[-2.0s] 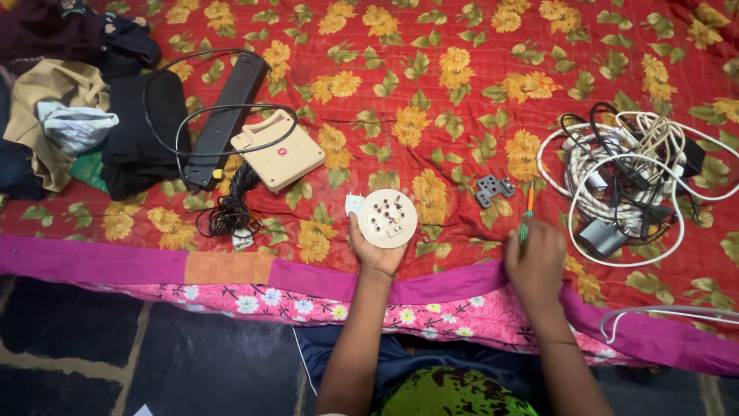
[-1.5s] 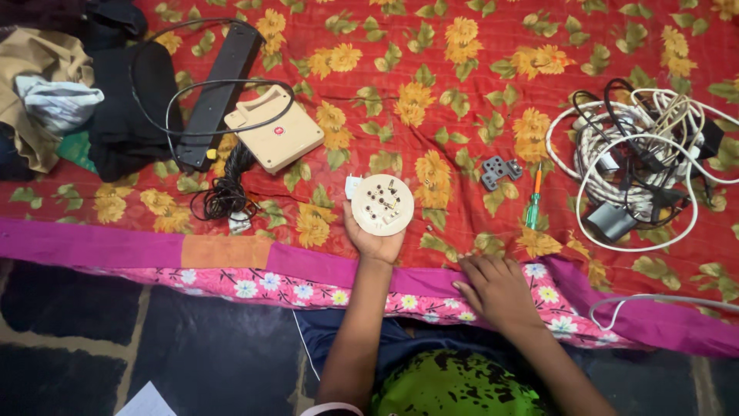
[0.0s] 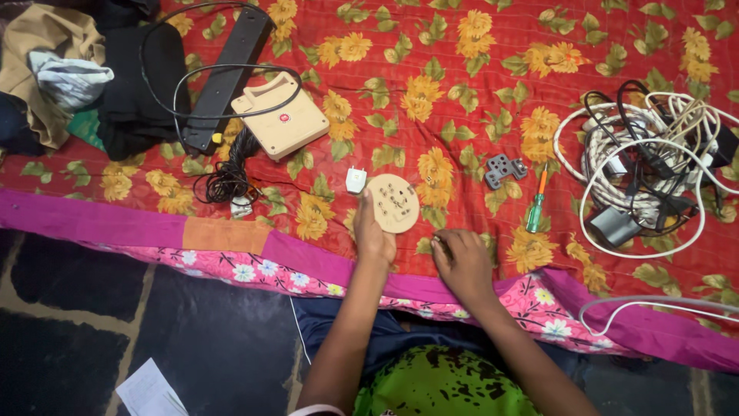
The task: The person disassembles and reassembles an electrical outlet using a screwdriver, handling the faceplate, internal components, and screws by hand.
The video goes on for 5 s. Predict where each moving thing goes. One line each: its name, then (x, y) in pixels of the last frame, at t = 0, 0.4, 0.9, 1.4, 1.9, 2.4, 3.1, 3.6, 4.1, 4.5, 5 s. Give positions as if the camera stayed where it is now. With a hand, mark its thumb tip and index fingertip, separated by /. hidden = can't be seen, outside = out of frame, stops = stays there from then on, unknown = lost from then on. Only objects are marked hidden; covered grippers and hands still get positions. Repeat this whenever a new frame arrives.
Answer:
small white plug: (356, 180) (342, 177) stops
left hand: (361, 195)/(375, 182) (368, 192)/(356, 181) (382, 210)/(393, 202) (383, 208)/(387, 197) (390, 199)/(387, 199) (397, 200)/(393, 195) (425, 234)/(423, 228) (428, 235)/(423, 206) (393, 289)/(375, 238) (381, 300)/(363, 250) (376, 294)/(366, 252)
right hand: (435, 245)/(440, 235) (434, 246)/(438, 237) (436, 247)/(440, 237) (435, 246)/(440, 236) (435, 246)/(439, 237) (434, 247)/(438, 237) (433, 248)/(437, 237) (439, 246)/(443, 235) (441, 242)/(445, 233) (438, 244)/(444, 227) (437, 235)/(444, 217)

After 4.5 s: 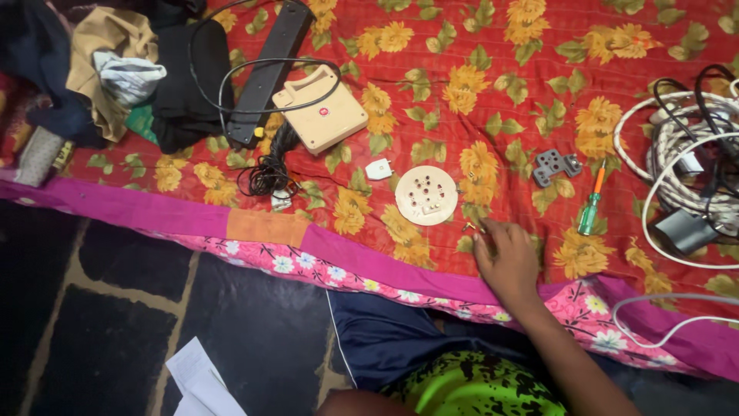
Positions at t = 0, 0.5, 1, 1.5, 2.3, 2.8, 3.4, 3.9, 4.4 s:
round cream socket faceplate: (426, 195) (426, 195) (426, 195) (426, 195) (423, 206) (420, 206) (388, 212) (381, 214) (420, 247)
small brass terminal piece: (471, 226) (474, 219) (482, 209) (488, 201) (457, 182) stops
left hand: (418, 311)/(400, 260) (412, 299)/(402, 257) (424, 228)/(417, 201) (426, 219)/(422, 202) (425, 225)/(420, 215) (419, 219)/(414, 214) (363, 214)/(381, 201) (352, 210)/(374, 195) (406, 235)/(415, 232)
right hand: (477, 237)/(484, 219) (477, 228)/(484, 209) (463, 227)/(461, 217) (489, 206)/(485, 195) (496, 200)/(491, 194) (495, 205)/(491, 198) (496, 203)/(494, 197) (496, 202)/(494, 197) (437, 254)/(452, 201)

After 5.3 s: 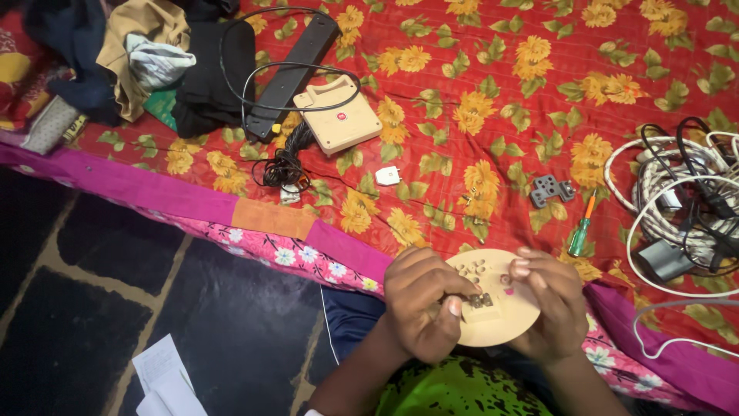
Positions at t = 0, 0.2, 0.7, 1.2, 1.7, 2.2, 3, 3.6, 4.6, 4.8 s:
round cream socket faceplate: (487, 297) (496, 305) (445, 217) (423, 228) (423, 216) (425, 217) (424, 219) (424, 223) stops
gray plastic terminal block: (551, 190) (551, 190) (551, 190) (546, 197) (510, 196) (427, 215) (425, 218) (421, 217) stops
left hand: (458, 296)/(468, 290) (468, 300)/(477, 293) (454, 239)/(441, 232) (434, 241)/(429, 234) (401, 219)/(399, 198) (413, 218)/(411, 205) (406, 230)/(401, 208) (415, 236)/(404, 213) (417, 239)/(403, 218) (417, 240)/(401, 219)
right hand: (485, 306)/(527, 273) (497, 303)/(541, 287) (480, 253)/(494, 218) (535, 210)/(579, 188) (497, 217)/(536, 189) (420, 239)/(444, 205) (444, 228)/(446, 215) stops

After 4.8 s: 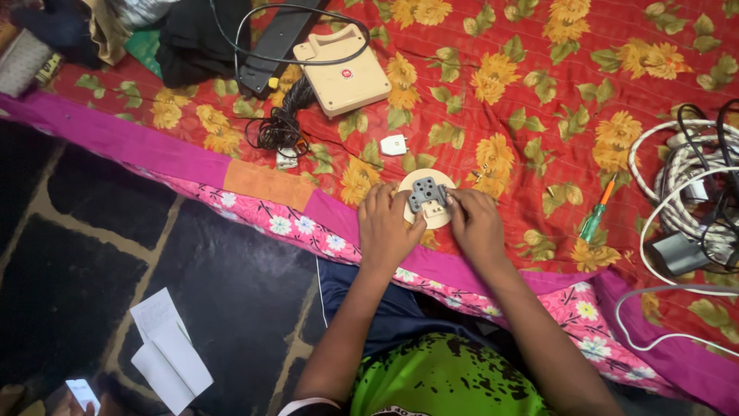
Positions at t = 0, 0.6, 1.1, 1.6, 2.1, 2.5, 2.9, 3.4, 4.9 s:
round cream socket faceplate: (426, 199) (431, 195) (431, 193) (444, 189) (445, 208) (447, 222) (445, 227) (444, 227) (438, 222)
gray plastic terminal block: (426, 193) (444, 184) (511, 171) (487, 189) (464, 218) (454, 223) (451, 225) (451, 227) (448, 218)
left hand: (422, 214)/(407, 191) (421, 218)/(403, 180) (420, 217)/(403, 174) (420, 197)/(428, 178) (416, 183)/(435, 181) (428, 189)/(448, 193) (431, 192)/(454, 196) (431, 191)/(454, 196) (424, 187)/(460, 191)
right hand: (452, 202)/(450, 191) (469, 192)/(467, 189) (519, 192)/(508, 182) (512, 205)/(502, 199) (497, 205)/(489, 199) (479, 204)/(468, 201) (473, 210)/(463, 202) (453, 258)/(456, 194) (448, 250)/(457, 196)

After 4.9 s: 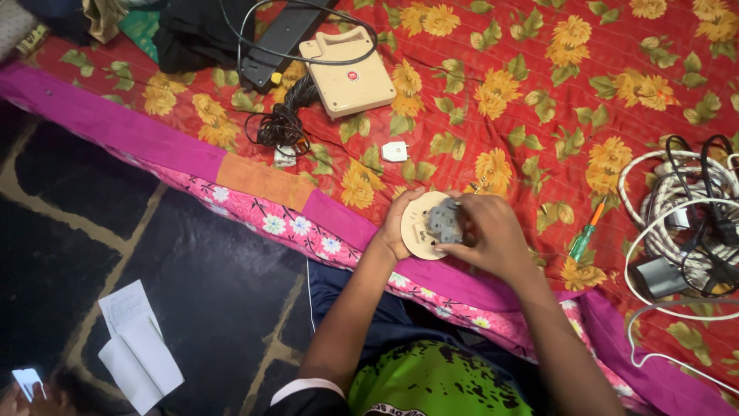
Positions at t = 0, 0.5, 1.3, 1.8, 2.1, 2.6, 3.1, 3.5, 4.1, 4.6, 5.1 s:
round cream socket faceplate: (432, 225) (426, 209) (429, 208) (430, 209) (428, 208) (427, 209) (427, 206) (429, 207) (446, 208) (433, 208) (425, 209)
gray plastic terminal block: (445, 221) (454, 206) (436, 201) (435, 201) (431, 199) (432, 202) (431, 202) (432, 204) (459, 197) (446, 196) (429, 206)
left hand: (420, 190)/(455, 196) (413, 209)/(432, 168) (399, 195)/(427, 164) (399, 191)/(426, 166) (400, 190)/(427, 167) (402, 192)/(430, 168) (399, 192)/(425, 163) (399, 193)/(427, 164) (420, 191)/(434, 183) (409, 188)/(436, 186) (402, 186)/(431, 171)
right hand: (442, 252)/(455, 200) (437, 218)/(466, 192) (451, 213)/(462, 203) (444, 221)/(458, 211) (439, 221)/(456, 211) (440, 225)/(458, 219) (461, 214)/(458, 203) (453, 219)/(445, 211) (467, 216)/(481, 187) (447, 221)/(458, 198) (440, 223)/(443, 211)

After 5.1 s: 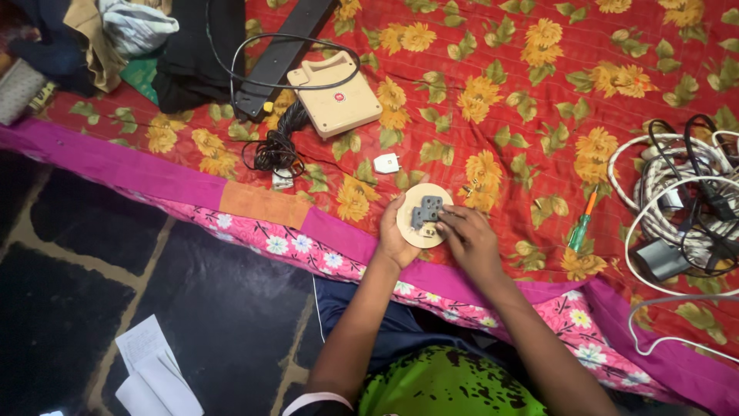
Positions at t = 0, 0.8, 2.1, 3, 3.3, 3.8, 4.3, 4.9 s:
round cream socket faceplate: (425, 215) (424, 219) (438, 227) (442, 232) stops
gray plastic terminal block: (428, 211) (425, 214) (440, 224) (444, 226) stops
left hand: (400, 194)/(428, 178) (404, 203)/(429, 183) (423, 220)/(432, 205) (430, 222)/(437, 210) (430, 221)/(436, 210) (431, 222)/(438, 209) (436, 219)/(440, 207) (438, 225)/(443, 208)
right hand: (440, 228)/(442, 215) (440, 234)/(435, 224) (456, 210)/(467, 195) (462, 222)/(452, 211) (458, 231)/(452, 212) (459, 232)/(454, 208) (456, 230)/(455, 207) (461, 235)/(461, 205)

